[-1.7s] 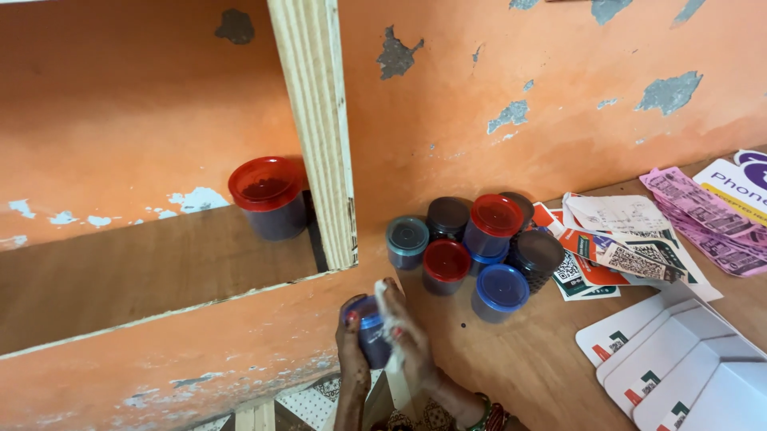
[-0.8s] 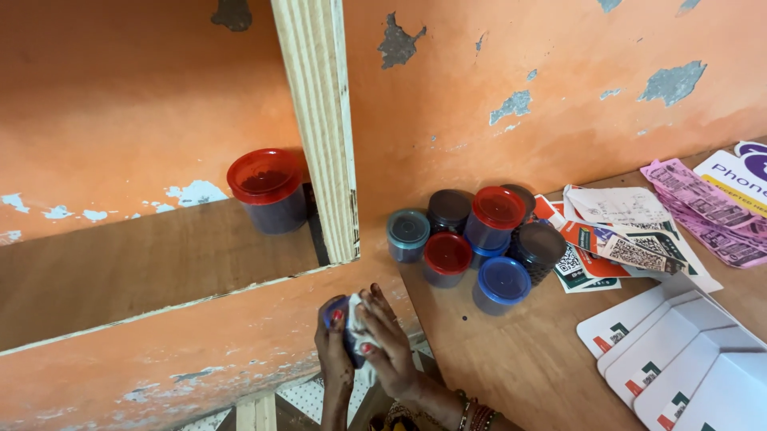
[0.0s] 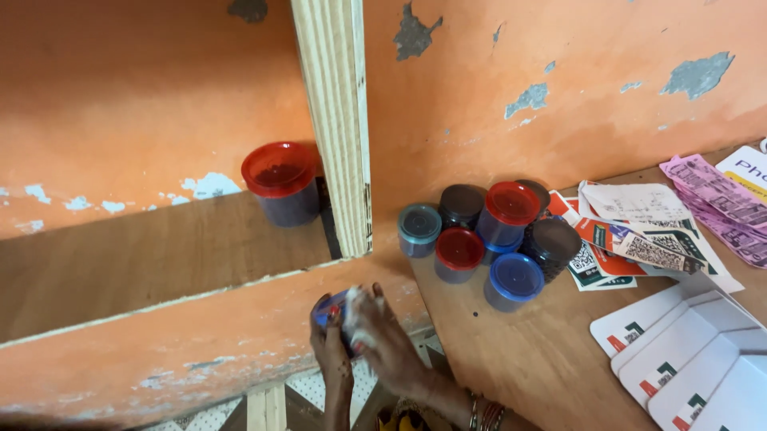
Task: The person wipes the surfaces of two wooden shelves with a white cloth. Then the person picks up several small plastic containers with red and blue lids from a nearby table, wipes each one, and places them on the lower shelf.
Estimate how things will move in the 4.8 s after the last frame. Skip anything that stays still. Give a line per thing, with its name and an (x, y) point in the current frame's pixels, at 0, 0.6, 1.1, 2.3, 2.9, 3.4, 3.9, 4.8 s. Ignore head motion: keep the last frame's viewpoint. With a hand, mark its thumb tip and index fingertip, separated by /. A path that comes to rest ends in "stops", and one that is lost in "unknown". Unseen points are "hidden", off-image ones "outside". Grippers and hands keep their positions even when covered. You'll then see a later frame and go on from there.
large blue-lidded plastic container: (339, 321) (338, 317) (358, 322) (370, 324) (356, 312) (366, 324) (377, 325) (383, 323)
white cloth: (355, 314) (354, 325) (378, 327) (397, 318) (371, 308) (386, 321) (402, 319) (403, 315)
left hand: (336, 308)/(327, 297) (340, 310)/(333, 296) (341, 309)/(347, 292) (339, 306)/(346, 293) (350, 302)/(358, 290) (353, 304)/(360, 295) (362, 302)/(366, 294) (356, 302)/(355, 299)
right hand: (362, 335)/(356, 301) (369, 336)/(358, 300) (386, 318)/(381, 285) (401, 300)/(384, 278) (377, 324)/(380, 288) (391, 326)/(384, 291) (407, 313)/(396, 287) (416, 298)/(399, 292)

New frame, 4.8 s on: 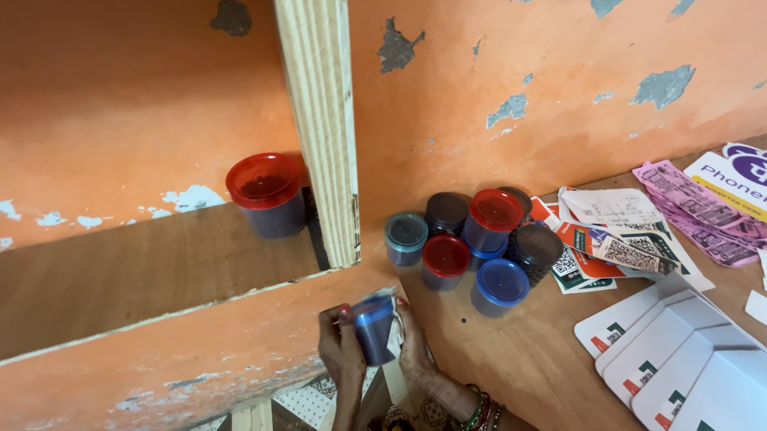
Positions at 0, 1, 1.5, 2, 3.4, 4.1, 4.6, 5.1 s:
large blue-lidded plastic container: (373, 329) (348, 327) (333, 325) (341, 319) (373, 325) (345, 330) (346, 337) (344, 328)
white cloth: (393, 321) (368, 316) (353, 316) (363, 320) hidden (350, 313) (348, 319) (362, 318)
left hand: (345, 310)/(345, 307) (355, 321)/(329, 306) (338, 317)/(318, 303) (351, 315)/(331, 297) (398, 338)/(341, 318) (368, 332)/(336, 304) (365, 342)/(340, 306) (362, 343)/(333, 303)
right hand: (405, 303)/(388, 298) (382, 320)/(375, 289) (362, 338)/(360, 301) (383, 325)/(376, 294) (389, 310)/(375, 319) (359, 338)/(348, 311) (362, 338)/(353, 312) (370, 332)/(360, 312)

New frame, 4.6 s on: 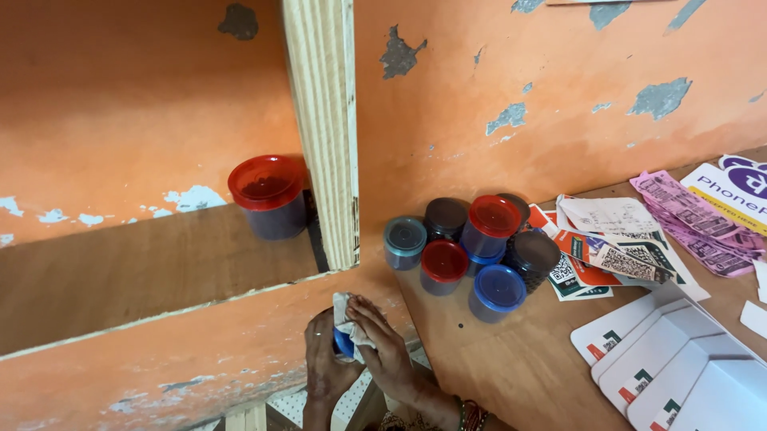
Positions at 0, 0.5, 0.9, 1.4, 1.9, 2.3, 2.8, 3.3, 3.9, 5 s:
large blue-lidded plastic container: (345, 339) (343, 330) (345, 334) (338, 331) (339, 329) (356, 345) (364, 340) (337, 326) (358, 340) (338, 358)
white cloth: (348, 321) (361, 321) (359, 323) (355, 339) (349, 341) (363, 330) (378, 310) (371, 332) (370, 325) (353, 329)
left hand: (364, 345)/(340, 308) (361, 345)/(332, 305) (361, 352)/(339, 308) (356, 348)/(329, 305) (352, 344)/(324, 299) (366, 359)/(338, 299) (375, 358)/(350, 305) (350, 337)/(321, 307) (366, 367)/(353, 315) (346, 376)/(341, 327)
right hand: (361, 340)/(352, 314) (369, 334)/(359, 315) (362, 338)/(356, 325) (357, 350)/(350, 335) (357, 355)/(347, 337) (364, 331)/(358, 319) (378, 309)/(378, 309) (375, 311)/(366, 320) (364, 319)/(356, 303) (365, 329)/(346, 320)

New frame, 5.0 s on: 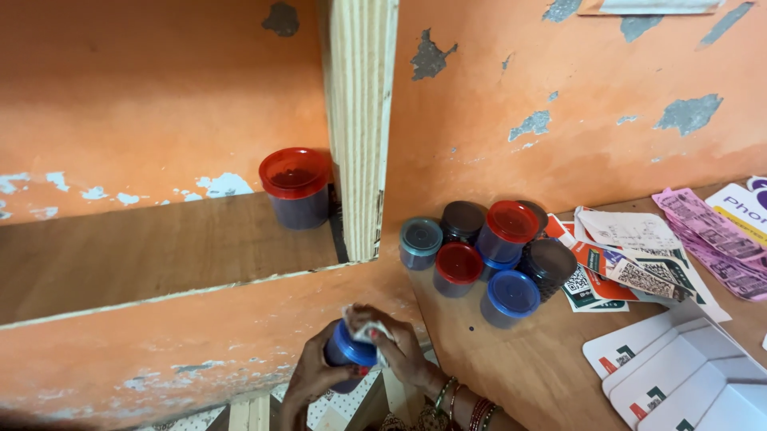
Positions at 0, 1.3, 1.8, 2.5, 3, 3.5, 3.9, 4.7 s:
large blue-lidded plastic container: (349, 354) (369, 325) (344, 319) (366, 334) (368, 332) (352, 320) (359, 331) (363, 336)
white cloth: (366, 327) (395, 322) (363, 318) (399, 316) (402, 317) (381, 319) (391, 324) (398, 324)
left hand: (356, 372)/(353, 325) (345, 313)/(348, 297) (349, 316)/(333, 301) (345, 317)/(350, 305) (344, 317)/(354, 305) (365, 314)/(337, 300) (348, 316)/(341, 302) (347, 317)/(351, 302)
right hand: (378, 327)/(359, 318) (401, 312)/(377, 307) (366, 346)/(373, 304) (396, 316)/(375, 301) (400, 314)/(379, 300) (381, 331)/(384, 296) (389, 325)/(370, 315) (394, 321)/(372, 312)

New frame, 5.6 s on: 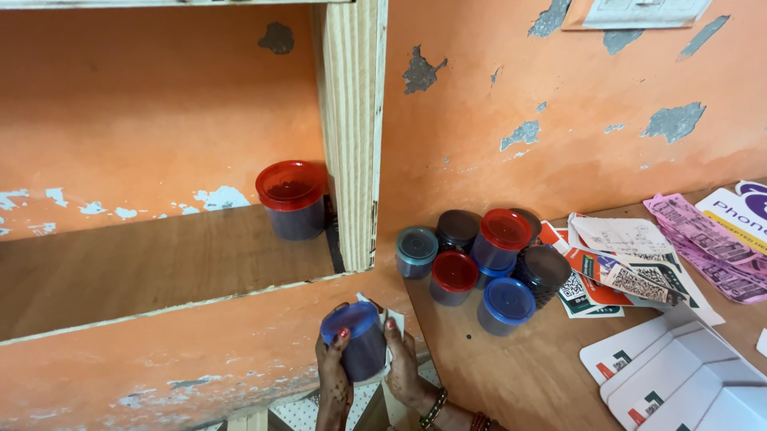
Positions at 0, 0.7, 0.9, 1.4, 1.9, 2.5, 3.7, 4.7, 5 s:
large blue-lidded plastic container: (357, 340) (360, 341) (350, 328) (353, 346) (279, 347) (212, 237) (217, 215) stops
white cloth: (392, 324) (392, 325) (378, 321) (388, 377) (366, 367) (253, 262) (438, 311) (384, 292) (358, 324)
small teal-lidded plastic container: (416, 253) (416, 253) (416, 253) (416, 253) (416, 253) (416, 253) (416, 253) (367, 324) (351, 333)
left hand: (345, 329)/(344, 311) (339, 327)/(325, 311) (361, 327)/(332, 309) (384, 356)/(320, 326) (333, 351)/(232, 334) (209, 277)/(164, 222) (423, 290)/(393, 257) (388, 333)/(349, 305) (366, 347)/(340, 306)
right hand: (391, 322)/(367, 317) (389, 318)/(373, 308) (380, 333)/(381, 303) (394, 326)/(378, 346) (339, 364)/(344, 329) (230, 274)/(244, 245) (458, 303)/(438, 296) (383, 319)/(381, 293) (369, 346)/(350, 332)

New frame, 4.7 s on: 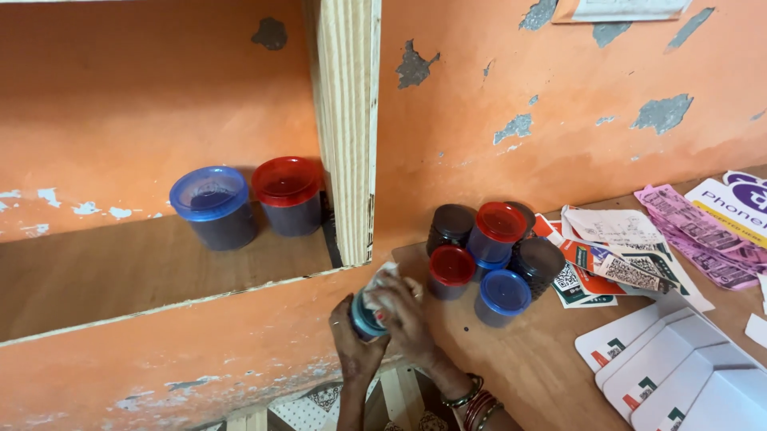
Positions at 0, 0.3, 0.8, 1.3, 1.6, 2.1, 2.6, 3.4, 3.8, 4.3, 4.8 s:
white cloth: (382, 285) (357, 317) (361, 319) (367, 314) (363, 319) (385, 306) (370, 305) (360, 300) (378, 308) (371, 298) (368, 312)
small teal-lidded plastic container: (367, 315) (351, 324) (352, 322) (355, 327) (347, 319) (355, 326) (352, 319) (337, 305) (355, 313) (353, 312) (347, 312)
left hand: (387, 326)/(348, 299) (366, 339)/(339, 300) (365, 346)/(346, 297) (366, 348)/(349, 297) (370, 341)/(339, 293) (363, 332)/(336, 291) (326, 307)/(341, 291) (341, 307)/(322, 292) (332, 310)/(330, 291) (341, 311)/(333, 293) (329, 309)/(324, 290)
right hand: (381, 312)/(380, 286) (369, 338)/(349, 325) (370, 330)/(356, 319) (378, 319)/(364, 301) (378, 324)/(361, 309) (394, 308)/(377, 295) (380, 324)/(367, 293) (368, 325)/(364, 293) (382, 314)/(375, 286) (369, 323)/(361, 292) (373, 316)/(365, 286)

